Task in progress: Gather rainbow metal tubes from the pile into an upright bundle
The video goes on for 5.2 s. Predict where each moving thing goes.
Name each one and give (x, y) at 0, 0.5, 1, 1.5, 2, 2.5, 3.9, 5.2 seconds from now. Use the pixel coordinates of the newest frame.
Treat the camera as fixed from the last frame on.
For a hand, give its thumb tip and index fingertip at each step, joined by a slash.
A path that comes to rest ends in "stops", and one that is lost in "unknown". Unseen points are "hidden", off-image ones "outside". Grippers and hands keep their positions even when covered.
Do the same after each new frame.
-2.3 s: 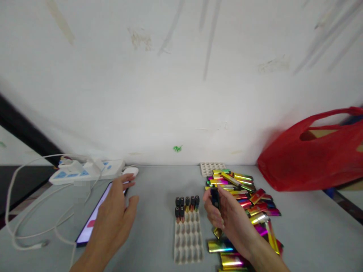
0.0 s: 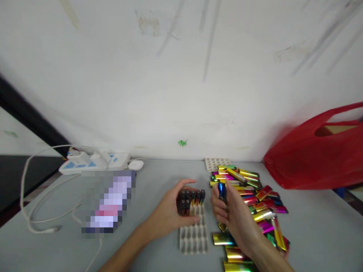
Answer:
blue and gold metallic lighter: (222, 193) (222, 190) (223, 188) (218, 201) (219, 195) (200, 209) hidden hidden
left hand: (200, 223)/(197, 184) (201, 225)/(198, 184) (201, 226)/(198, 185) (200, 227)/(199, 185) (200, 228)/(198, 185) (201, 229)/(199, 187) (199, 230)/(196, 188) (208, 239)/(228, 214)
right hand: (222, 180)/(217, 196) (225, 179)/(218, 192) (225, 182)/(224, 196) (214, 191)/(221, 212) (223, 184)/(208, 193) (198, 212)/(193, 203) (247, 178)/(225, 168) (252, 172)/(231, 164)

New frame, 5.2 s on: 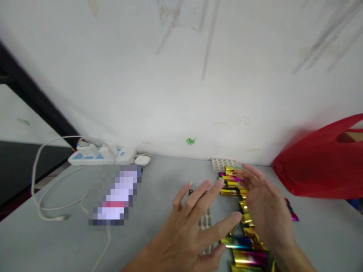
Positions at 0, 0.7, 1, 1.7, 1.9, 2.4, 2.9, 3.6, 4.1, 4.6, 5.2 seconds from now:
silver and gold metallic lighter: hidden (241, 179) (238, 175) (229, 192) (225, 193) (230, 195) (224, 203) (231, 197) (228, 195) (226, 197) (207, 205)
left hand: (216, 240)/(240, 216) (195, 222)/(196, 180) (197, 224)/(198, 184) (199, 221)/(198, 189) (198, 220)/(198, 188) (198, 221)/(198, 188) (198, 221)/(198, 187) (200, 221)/(198, 194) (199, 221)/(196, 196) stops
right hand: (266, 175)/(242, 165) (246, 182)/(251, 182) (239, 176)/(242, 178) (231, 182)/(222, 192) (231, 184)/(218, 193) (229, 183)/(231, 209) (222, 192)/(226, 216) (228, 188)/(233, 213) (229, 187)/(227, 208) (229, 191)/(218, 187) (208, 207)/(209, 201)

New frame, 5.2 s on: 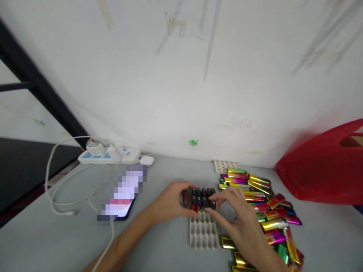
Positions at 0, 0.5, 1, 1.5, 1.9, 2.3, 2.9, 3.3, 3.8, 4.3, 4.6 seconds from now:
silver and gold metallic lighter: hidden hidden (227, 194) (227, 194) (227, 193) (231, 188) (241, 191) (237, 191) (235, 194) (232, 194) (232, 196)
right hand: (211, 207)/(211, 201) (210, 209)/(210, 199) (234, 191)/(230, 186) (229, 198)/(227, 193) (224, 195)/(222, 193) (233, 182)/(238, 190) (243, 184)/(235, 181) (240, 181)/(230, 193) (235, 183)/(234, 204) (232, 183)/(226, 198) (229, 187)/(234, 209)

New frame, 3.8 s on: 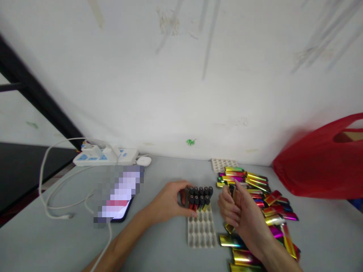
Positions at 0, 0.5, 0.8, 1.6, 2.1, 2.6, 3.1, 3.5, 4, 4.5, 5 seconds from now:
silver and gold metallic lighter: (231, 192) (228, 193) (229, 194) (229, 195) (231, 195) (230, 194) (231, 191) (222, 197) (214, 202) (210, 204) (210, 205)
right hand: (232, 181)/(231, 202) (229, 181)/(223, 196) (226, 185)/(232, 207) (226, 186)/(233, 210) (227, 188)/(234, 207) (228, 183)/(231, 207) (232, 180)/(225, 190) (223, 185)/(221, 191) (221, 201)/(219, 201) (219, 201)/(216, 191) (232, 191)/(227, 183)

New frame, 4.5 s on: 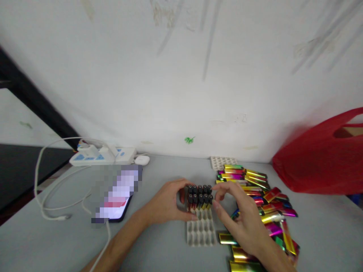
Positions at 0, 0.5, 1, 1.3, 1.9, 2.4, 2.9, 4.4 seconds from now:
white slotted tray with upright lighters: (200, 215) (200, 216) (201, 216) (202, 224) (201, 224) (201, 229) (200, 216) (200, 211)
blue and gold metallic lighter: hidden hidden (219, 188) (219, 195) (220, 184) (232, 188) (238, 186) (232, 193)
left hand: (198, 224)/(197, 194) (198, 224)/(197, 193) (199, 226)/(197, 193) (197, 241)/(201, 187) (195, 249)/(203, 185) (195, 247)/(203, 184) (193, 236)/(201, 179) (190, 231)/(197, 195)
right hand: (217, 199)/(214, 190) (231, 188)/(226, 181) (224, 192)/(218, 188) (217, 194)/(216, 193) (224, 181)/(221, 178) (231, 181)/(225, 182) (241, 173)/(240, 197) (229, 181)/(234, 206)

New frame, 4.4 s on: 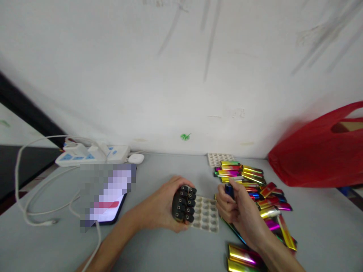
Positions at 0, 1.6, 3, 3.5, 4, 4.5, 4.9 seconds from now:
blue and gold metallic lighter: (229, 191) (218, 193) (200, 196) stops
red and gold metallic lighter: hidden hidden hidden (237, 198) (229, 183) (225, 186) (227, 185)
left hand: (186, 230)/(194, 193) (187, 230)/(191, 203) (187, 234)/(192, 201) stops
right hand: (227, 179)/(231, 204) (218, 184)/(211, 186) (223, 195)/(220, 192) (236, 201)/(230, 195) (226, 178)/(232, 184) (225, 187)/(217, 180) (223, 190)/(221, 190)

